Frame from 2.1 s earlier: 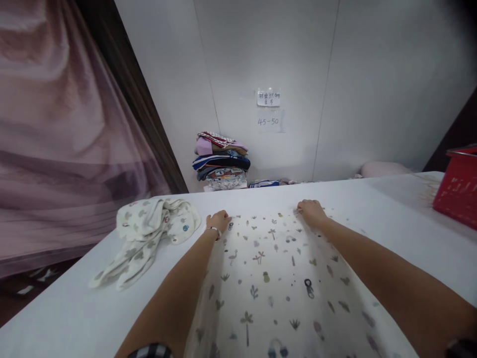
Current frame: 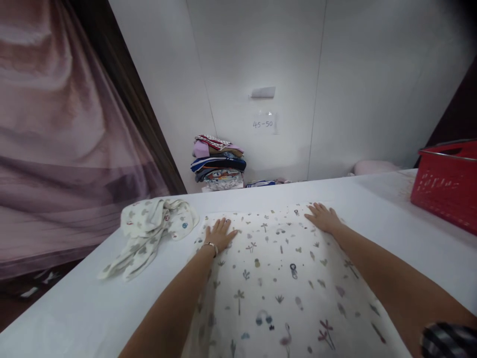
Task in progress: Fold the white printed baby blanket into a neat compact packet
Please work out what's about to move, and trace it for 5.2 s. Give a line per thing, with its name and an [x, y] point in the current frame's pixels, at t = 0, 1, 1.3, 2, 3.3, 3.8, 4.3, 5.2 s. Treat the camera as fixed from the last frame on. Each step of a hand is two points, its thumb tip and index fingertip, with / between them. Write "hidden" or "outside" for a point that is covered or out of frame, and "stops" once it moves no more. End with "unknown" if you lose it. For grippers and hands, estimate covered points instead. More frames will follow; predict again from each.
white printed baby blanket: [277, 281] [280, 288] [284, 301] [283, 296] [280, 288] [275, 281] [277, 289] [279, 284]
left hand: [235, 232]/[229, 222] outside outside outside outside unknown
right hand: [308, 216]/[309, 208] [444, 339]/[422, 305] outside outside outside outside/[459, 355] [436, 323]/[420, 317] [276, 214]/[274, 214]

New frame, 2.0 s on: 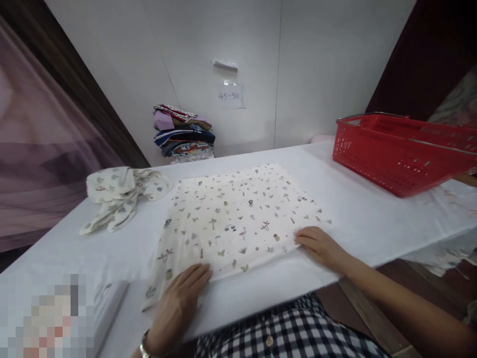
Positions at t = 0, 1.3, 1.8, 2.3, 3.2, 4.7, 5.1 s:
left hand: [194, 290]/[212, 274] [184, 292]/[202, 271] unknown
right hand: [304, 245]/[293, 243] [331, 229]/[320, 223] [330, 224]/[324, 222] [316, 210]/[312, 212] [240, 175]/[239, 176] [238, 175]/[238, 174] [237, 172]/[236, 173]

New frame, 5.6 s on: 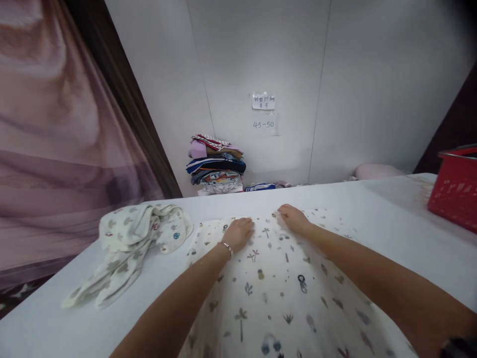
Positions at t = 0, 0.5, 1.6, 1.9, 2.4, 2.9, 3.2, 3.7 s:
right hand: [281, 215]/[275, 212] [292, 221]/[290, 213] [344, 251]/[338, 236] [413, 341]/[384, 298] outside outside outside outside

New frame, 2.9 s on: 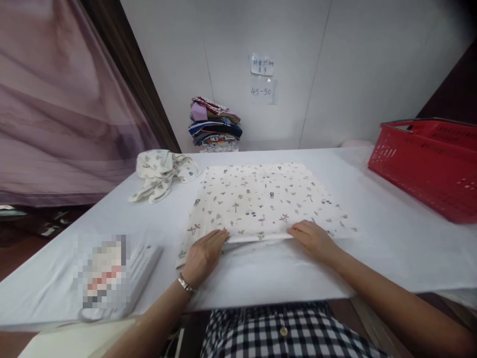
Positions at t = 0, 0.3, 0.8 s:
left hand: [219, 244]/[230, 236] [215, 249]/[228, 240] [190, 258]/[207, 241]
right hand: [297, 235]/[286, 232] [300, 238]/[288, 234] [313, 239]/[297, 234]

